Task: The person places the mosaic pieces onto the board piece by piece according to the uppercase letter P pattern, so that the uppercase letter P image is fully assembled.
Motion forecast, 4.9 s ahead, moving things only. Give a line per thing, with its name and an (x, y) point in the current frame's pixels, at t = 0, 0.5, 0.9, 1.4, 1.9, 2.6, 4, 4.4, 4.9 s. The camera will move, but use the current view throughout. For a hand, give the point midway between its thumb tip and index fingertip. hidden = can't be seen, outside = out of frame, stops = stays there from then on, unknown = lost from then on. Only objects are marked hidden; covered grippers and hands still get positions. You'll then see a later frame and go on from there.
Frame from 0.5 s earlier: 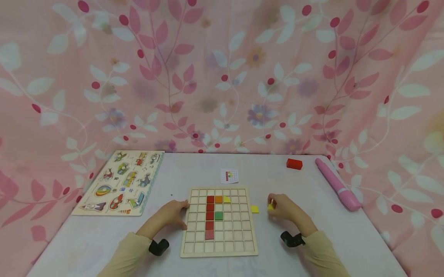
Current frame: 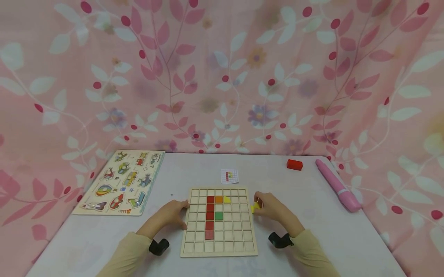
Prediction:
yellow quarter-circle mosaic tile: (256, 205) (239, 211) (231, 212) (228, 213) stops
right hand: (252, 208) (237, 214) (228, 215) (226, 215) (227, 216) (225, 217) (253, 211) stops

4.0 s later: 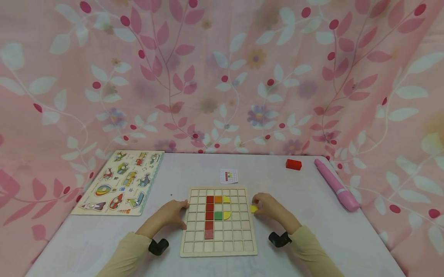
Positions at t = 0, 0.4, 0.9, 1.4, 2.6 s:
yellow square mosaic tile: (254, 209) (254, 209) (256, 209) (245, 205) (228, 206)
right hand: (252, 211) (253, 212) (254, 212) (242, 207) (225, 208)

